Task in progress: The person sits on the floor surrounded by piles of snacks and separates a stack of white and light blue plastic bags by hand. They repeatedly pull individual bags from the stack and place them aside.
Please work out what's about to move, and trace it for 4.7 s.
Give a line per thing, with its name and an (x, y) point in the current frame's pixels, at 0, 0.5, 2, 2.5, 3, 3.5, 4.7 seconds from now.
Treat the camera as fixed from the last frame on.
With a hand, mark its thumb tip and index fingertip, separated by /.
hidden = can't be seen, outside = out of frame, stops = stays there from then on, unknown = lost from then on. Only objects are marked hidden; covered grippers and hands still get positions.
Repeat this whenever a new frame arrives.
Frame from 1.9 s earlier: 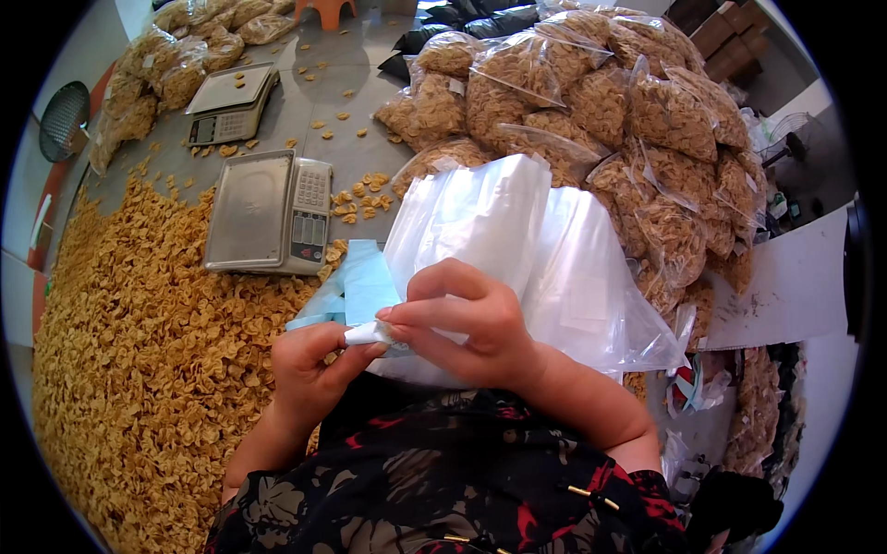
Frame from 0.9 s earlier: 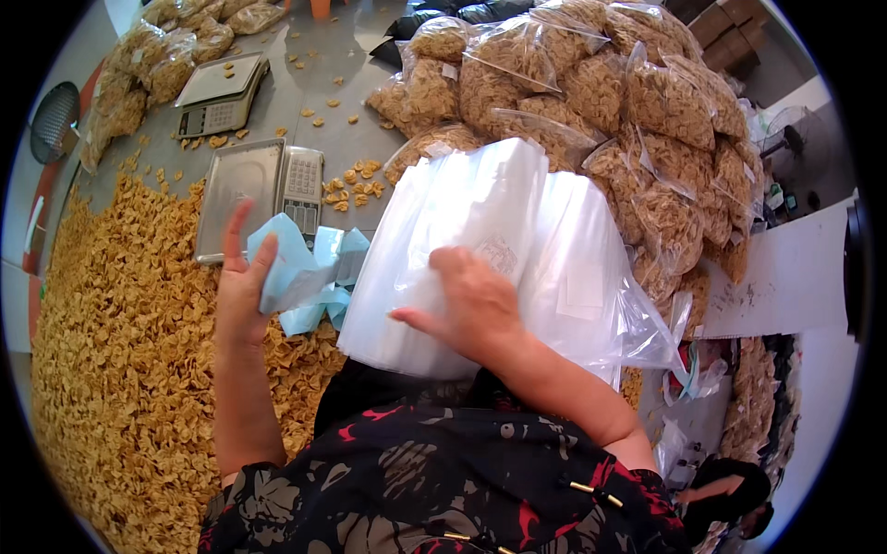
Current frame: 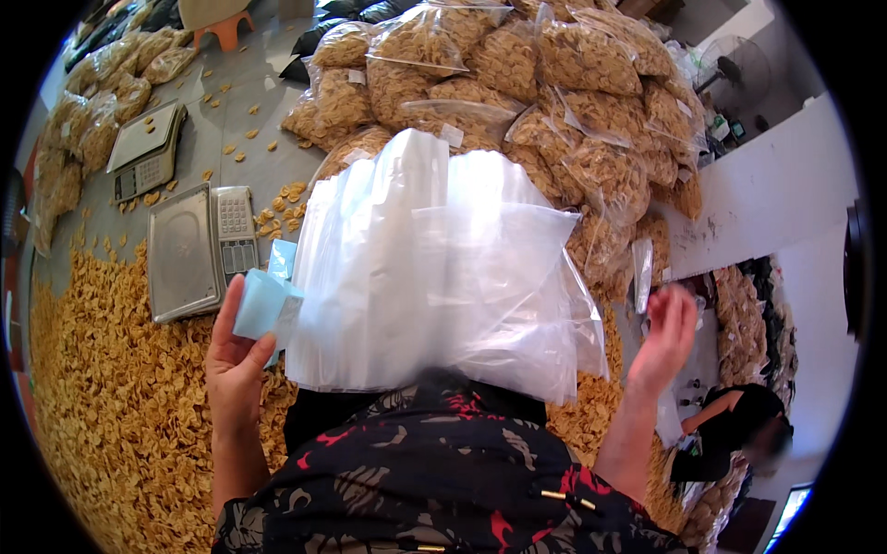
light blue label backing strip: (272, 305) (271, 303) (263, 297) (269, 285) (263, 271) (268, 304) (248, 304)
clear plastic bag: (367, 270) (367, 270) (367, 270) (367, 270) (507, 264) (499, 259) (499, 259)
left hand: (275, 340)/(245, 283) (266, 330)/(254, 292) (321, 325)/(295, 291) (283, 310)/(264, 287) (288, 306)/(280, 279) (258, 320)/(262, 274) (237, 310)/(223, 275)
right hand: (673, 299)/(668, 286) (360, 277)/(349, 259) (433, 258)/(424, 222) (381, 290)/(374, 237) (536, 275)/(535, 266) (342, 366)/(284, 298) (352, 301)/(358, 251)

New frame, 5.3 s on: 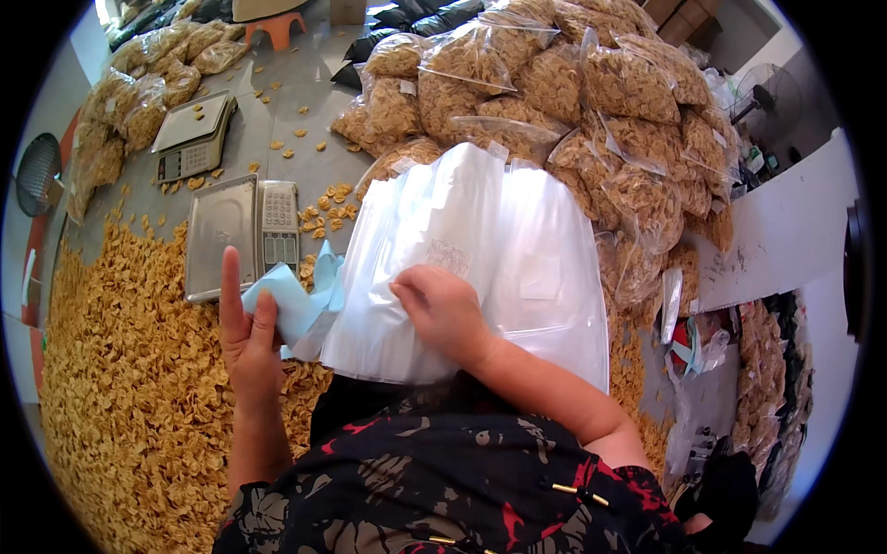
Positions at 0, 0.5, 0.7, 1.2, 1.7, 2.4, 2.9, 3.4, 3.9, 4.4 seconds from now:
light blue label backing strip: (298, 302) (310, 285) (309, 283) (312, 304) (293, 290) (315, 285) (299, 294) (305, 299) (280, 324) (302, 323)
clear plastic bag: (416, 263) (455, 270) (568, 277) (544, 271) (544, 271) (544, 271) (544, 271) hidden hidden hidden
clear plastic bag: hidden hidden (404, 267) (404, 267) (404, 267) (407, 266) (409, 244) (495, 252) (531, 260) (531, 260)
left hand: (265, 295)/(258, 260) (318, 301)/(297, 263) (295, 295)/(289, 264) (357, 350)/(346, 297) (273, 289)/(266, 257) (312, 287)/(290, 251) (368, 307)/(379, 297) (304, 291)/(306, 276) (247, 319)/(269, 280) (307, 388)/(317, 363)
right hand: (393, 300)/(402, 293) (509, 294)/(510, 285) (631, 337)/(639, 332) (371, 335)/(360, 318) (459, 255)/(463, 248) (411, 280)/(409, 275) (403, 321)/(404, 320) (600, 294)/(597, 290) (321, 378)/(285, 349) (343, 351)/(324, 326)

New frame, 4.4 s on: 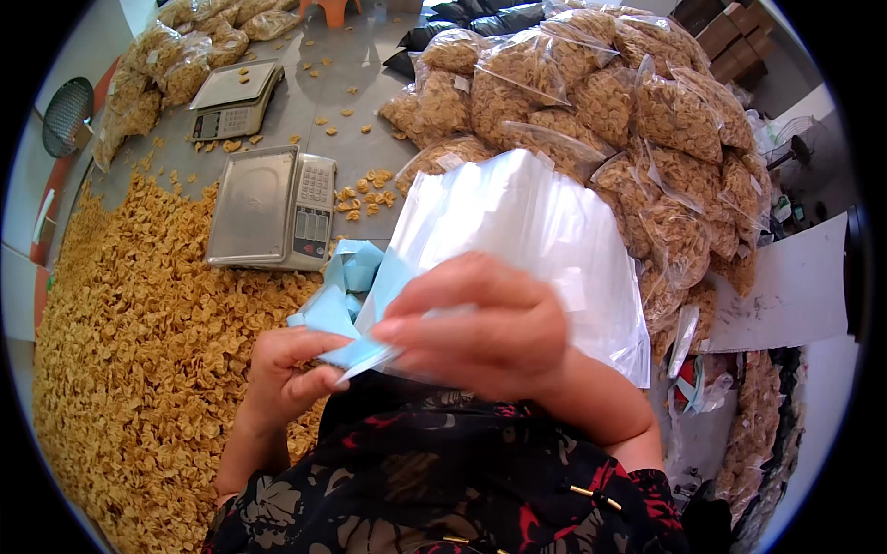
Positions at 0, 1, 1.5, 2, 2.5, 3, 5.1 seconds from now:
light blue label backing strip: (353, 312) (346, 277) (358, 268) (382, 273) (374, 280) (368, 266) (333, 258)
clear plastic bag: (464, 235) (478, 285) (592, 285) (592, 285) (592, 285) (592, 285) hidden
left hand: (343, 379)/(352, 353) (427, 305)/(407, 262) (337, 261)/(344, 232) (374, 297)/(378, 279) (387, 316)/(386, 314) (299, 284)/(337, 265) (314, 238)/(311, 219)
right hand: (405, 350)/(392, 322) (511, 322)/(517, 315) (686, 367)/(688, 349) (476, 287)/(464, 242) (441, 333)/(424, 283) (491, 297)/(487, 278) (627, 342)/(643, 320)

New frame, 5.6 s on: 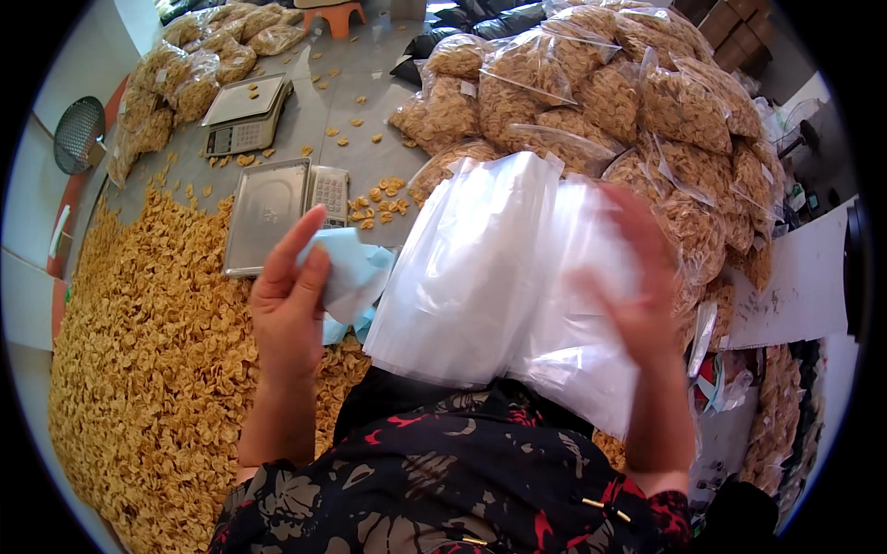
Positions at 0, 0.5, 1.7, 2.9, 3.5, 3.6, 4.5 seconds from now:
light blue label backing strip: (346, 277) (362, 273) (354, 280) (376, 252) (378, 271) (374, 272) (348, 272)
clear plastic bag: (457, 270) (457, 270) (468, 260) (589, 280) stops
left hand: (318, 257)/(315, 213) (379, 305)/(387, 283) (417, 276)/(412, 273) (377, 256)/(364, 203) (400, 312)/(406, 292) (399, 312)/(403, 294) (409, 261)/(409, 247)
right hand: (581, 271)/(608, 197) (399, 290)/(391, 269) (464, 294)/(479, 262) (503, 310)/(513, 227) (415, 291)/(415, 275) (414, 300)/(411, 287) (446, 297)/(456, 293)

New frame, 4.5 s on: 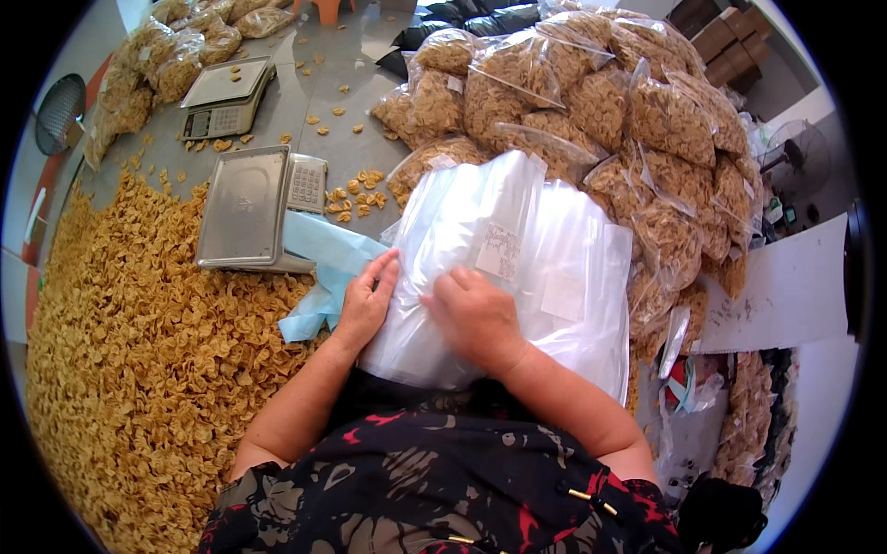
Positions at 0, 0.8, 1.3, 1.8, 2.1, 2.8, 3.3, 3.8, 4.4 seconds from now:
light blue label backing strip: (327, 270) (338, 239) (324, 258) (336, 258) (341, 257) (268, 239) (293, 249) (321, 286) hidden
clear plastic bag: (455, 263) (579, 299) (567, 291) (567, 291) (567, 291) (567, 291) (567, 291) (567, 291) hidden
clear plastic bag: hidden (444, 271) (444, 271) (444, 271) (444, 271) (444, 271) (435, 266) (452, 251) (575, 326)
left hand: (391, 260)/(389, 245) (384, 259)/(374, 231) (319, 239)/(311, 205) (348, 295)/(343, 253) (352, 287)/(355, 278) (184, 209)/(164, 182) (346, 255)/(357, 239) (423, 283)/(414, 283) (365, 234)/(369, 245)
right hand: (431, 300)/(441, 296) (518, 322)/(526, 278) (663, 335)/(685, 298) (367, 279)/(357, 255) (379, 272)/(365, 257) (504, 243)/(505, 190) (437, 280)/(445, 284) (425, 276)/(437, 280) (643, 318)/(637, 318)

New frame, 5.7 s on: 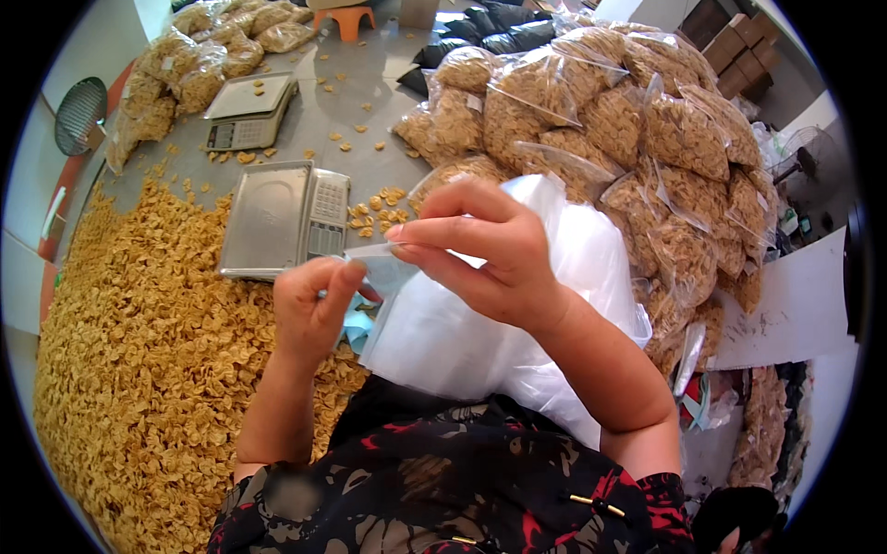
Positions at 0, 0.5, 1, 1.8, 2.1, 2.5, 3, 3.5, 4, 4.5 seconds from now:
light blue label backing strip: (371, 277) (329, 275) (356, 272) (389, 284) (381, 265) (374, 246) (393, 276) (359, 271) (361, 265) (393, 268)
clear plastic bag: (450, 305) (450, 305) (473, 282) (503, 255) (605, 323) (589, 313) stops
clear plastic bag: hidden hidden hidden hidden (465, 286) (465, 286) (465, 286) (465, 286) (465, 286) (491, 275)
left hand: (361, 275)/(368, 272) (300, 235)/(302, 218) (407, 272)/(402, 255) (464, 320)/(451, 310) (392, 267)/(389, 231) (352, 226)/(364, 185) (400, 292)/(405, 278) (309, 248)/(315, 241) (372, 263)/(374, 250) (435, 292)/(427, 285)
right hand: (416, 256)/(413, 243) (496, 279)/(503, 228) (429, 289)/(449, 265) (482, 299)/(481, 281) (676, 317)/(683, 306) (432, 315)/(418, 253) (435, 286)/(435, 272) (540, 240)/(539, 230) (490, 282)/(493, 227) (487, 301)/(493, 299)

